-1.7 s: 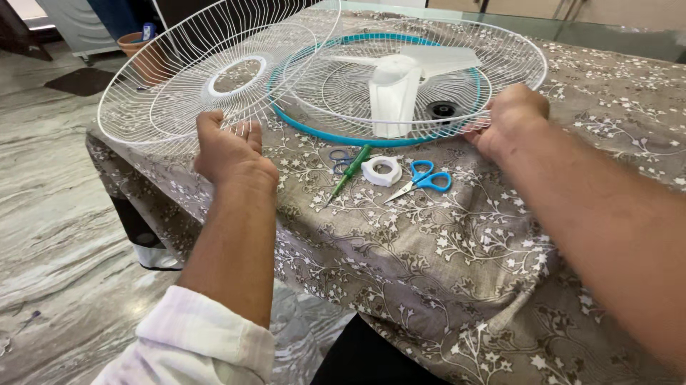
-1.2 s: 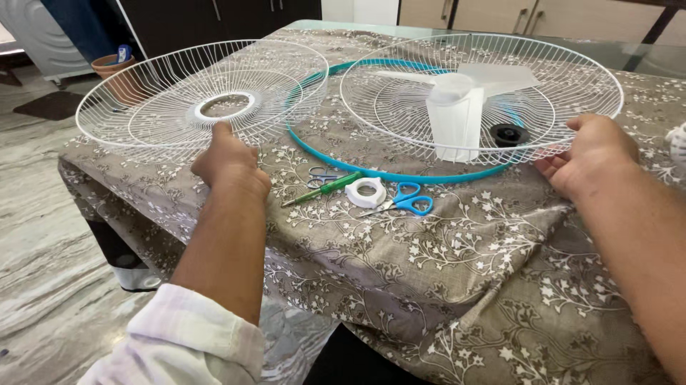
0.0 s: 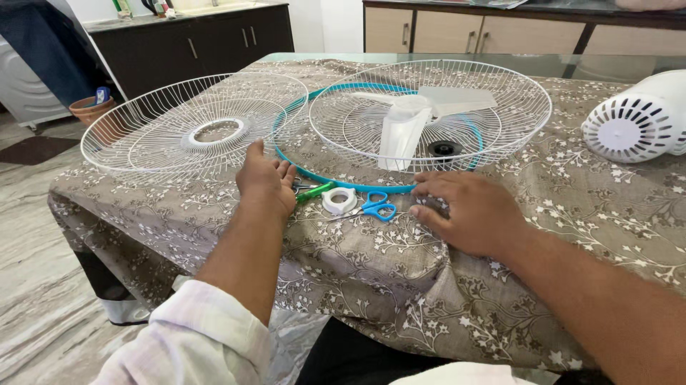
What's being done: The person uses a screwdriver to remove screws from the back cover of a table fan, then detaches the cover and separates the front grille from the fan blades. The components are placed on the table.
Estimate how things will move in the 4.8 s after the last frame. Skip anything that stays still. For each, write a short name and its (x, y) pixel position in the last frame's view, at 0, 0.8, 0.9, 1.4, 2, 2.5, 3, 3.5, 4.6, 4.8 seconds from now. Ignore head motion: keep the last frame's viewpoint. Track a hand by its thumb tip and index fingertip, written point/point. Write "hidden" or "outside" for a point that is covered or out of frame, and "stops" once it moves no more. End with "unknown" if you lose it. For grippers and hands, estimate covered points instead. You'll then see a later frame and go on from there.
teal plastic rim ring: (377, 138) (454, 157) (459, 159) (463, 163) stops
white three-blade fan propeller: (413, 110) (413, 110) (413, 110) (413, 110) (413, 110) (418, 110) (414, 80) (236, 104) (223, 125) (223, 125)
black round blade knob: (444, 151) (444, 151) (444, 151) (444, 151) (444, 151) (444, 151) (444, 151) (444, 151) (453, 128) (455, 122)
left hand: (257, 140)/(265, 159) (256, 138)/(261, 152) (274, 134)/(274, 147) (359, 142)/(338, 155) (419, 142)/(395, 134) (419, 158)/(397, 147) (388, 91)/(394, 102) (280, 103)/(295, 118) (531, 161)/(465, 160) (517, 151)/(459, 147)
right hand: (416, 211)/(419, 195) (555, 215)/(563, 191) (549, 211)/(560, 184) (600, 195)/(597, 152) (565, 192)/(589, 169) (561, 198)/(582, 187) (557, 201)/(580, 185) (556, 202)/(576, 193) (559, 204)/(576, 203) (557, 204)/(575, 201)

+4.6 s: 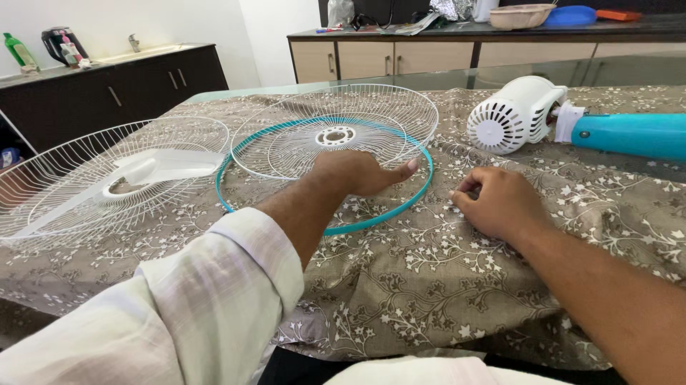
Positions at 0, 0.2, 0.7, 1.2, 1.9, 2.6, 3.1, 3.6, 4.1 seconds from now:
white wire rear grille with perforated hub: (334, 136) (334, 136) (334, 136) (334, 136) (334, 136) (334, 136) (328, 136) (352, 149) (348, 158)
teal plastic rim ring: (324, 175) (324, 175) (324, 175) (324, 175) (324, 175) (319, 174) (321, 160) (337, 169) (341, 175)
black round blade knob: (357, 144) (357, 140) (253, 131) (155, 157) (105, 224) stops
left hand: (417, 166)/(374, 172) (405, 159)/(366, 161) (279, 131)/(245, 119) (183, 156)/(162, 159) (255, 192)/(236, 195) (261, 175)/(237, 170) (266, 175)/(256, 158) (273, 178)/(254, 158) (266, 185)/(231, 170)
right hand: (452, 198)/(466, 195) (451, 199)/(466, 194) (453, 196)/(465, 191) (453, 196)/(467, 192) (453, 194)/(467, 191) (437, 160)/(440, 161) (411, 134)/(417, 158) (461, 151)/(463, 160) (455, 160)/(461, 168)

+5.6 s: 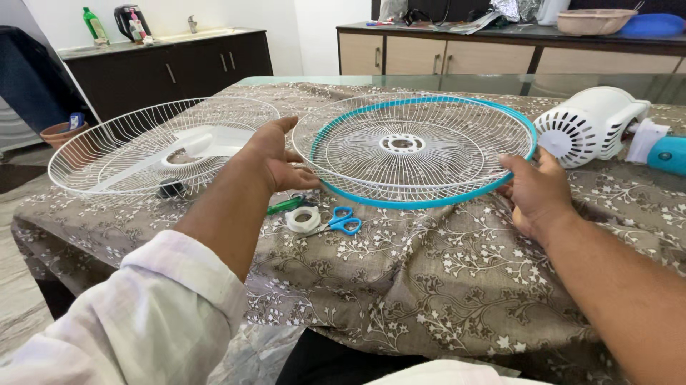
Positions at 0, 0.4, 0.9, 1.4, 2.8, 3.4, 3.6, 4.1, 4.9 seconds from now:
white wire rear grille with perforated hub: (402, 143) (405, 142) (407, 138) (458, 126) (522, 133) (522, 130) (519, 131) (514, 137) (499, 136)
teal plastic rim ring: (423, 151) (430, 152) (424, 140) (480, 130) (549, 139) (545, 142) (542, 145) (537, 149) (517, 151)
left hand: (292, 119)/(297, 158) (293, 127)/(294, 150) (293, 143)/(305, 154) (330, 158)/(332, 159) (389, 179)/(388, 190) (373, 150)/(368, 157) (368, 145)/(382, 157) (368, 161)/(386, 175) (367, 167)/(370, 168)
right hand: (503, 157)/(509, 144) (518, 155)/(518, 143) (533, 153)/(537, 134) (618, 146)/(636, 115) outside outside outside (685, 164)/(684, 162) (658, 200)/(666, 173)

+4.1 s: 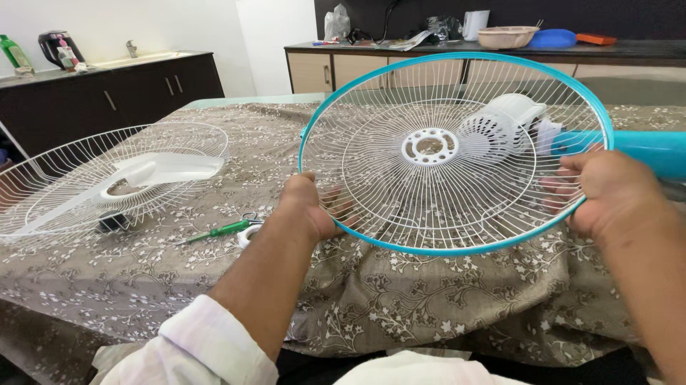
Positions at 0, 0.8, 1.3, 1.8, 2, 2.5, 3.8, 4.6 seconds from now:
white wire rear grille with perforated hub: (429, 145) (419, 144) (425, 136) (422, 135) (418, 136) (409, 142) (405, 147) (410, 156)
teal plastic rim ring: (456, 153) (441, 156) (445, 143) (441, 143) (435, 146) (426, 147) (427, 156) (432, 169)
left hand: (312, 177)/(332, 188) (313, 182)/(316, 183) (309, 163)/(319, 163) (325, 190)/(308, 163) (318, 191)/(299, 161) (304, 193)/(284, 166) (299, 196)/(290, 175) (288, 186)/(278, 154)
right hand: (571, 156)/(571, 153) (557, 187)/(560, 164) (558, 197)/(559, 176) (547, 184)/(541, 178) (553, 176)/(546, 172) (545, 173)/(538, 179) (563, 150)/(549, 156) (581, 156)/(561, 153)

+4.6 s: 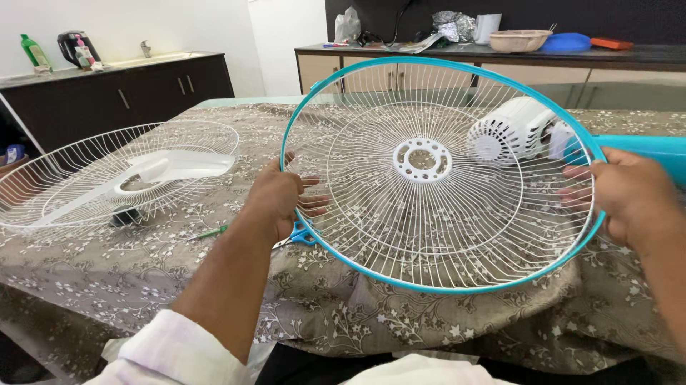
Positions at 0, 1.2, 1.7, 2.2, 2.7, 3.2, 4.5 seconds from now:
white wire rear grille with perforated hub: (421, 160) (433, 188) (444, 219) (441, 231) (428, 239) (427, 239) (426, 247)
teal plastic rim ring: (443, 174) (453, 212) (454, 243) (473, 256) (467, 265) (455, 268) (462, 278)
left hand: (299, 187)/(290, 155) (295, 185)/(301, 150) (305, 194)/(314, 161) (307, 175)/(314, 189) (291, 181)/(296, 200) (293, 176)/(290, 201) (281, 215)/(281, 228)
right hand: (595, 165)/(574, 162) (605, 159)/(591, 151) (589, 157)/(573, 182) (584, 166)/(570, 165) (566, 173)/(553, 173) (560, 180)/(549, 181) (595, 231)/(601, 212)

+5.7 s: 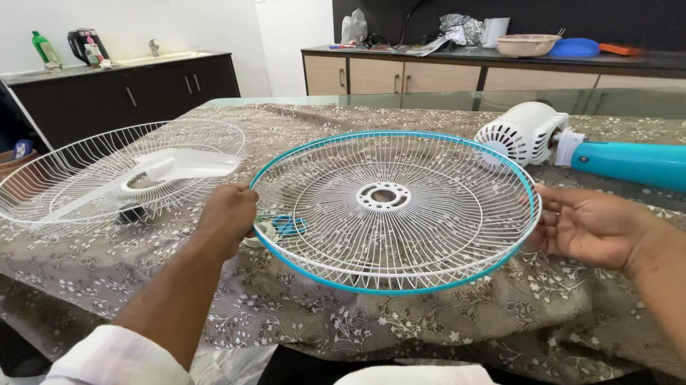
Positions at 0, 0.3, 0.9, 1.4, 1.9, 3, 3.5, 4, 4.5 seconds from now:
white wire rear grille with perforated hub: (384, 197) (385, 197) (381, 194) (380, 192) (376, 183) (377, 190) stops
teal plastic rim ring: (392, 212) (397, 210) (390, 209) (390, 205) (384, 195) (385, 201) (386, 200) (395, 202) (389, 206)
left hand: (254, 194)/(261, 208) (257, 193)/(261, 210) (254, 196)/(260, 206) (257, 191)/(258, 205) (256, 172)/(260, 187) (263, 198)/(266, 209) (253, 187)/(255, 206) (258, 194)/(259, 205) (261, 193)/(261, 201)
right hand: (539, 186)/(517, 196) (538, 191)/(524, 198) (536, 191)/(518, 200) (529, 198)/(512, 203) (525, 191)/(511, 196) (521, 195)/(511, 201) (523, 192)/(513, 199) (524, 184)/(515, 190) (516, 203)/(511, 207)

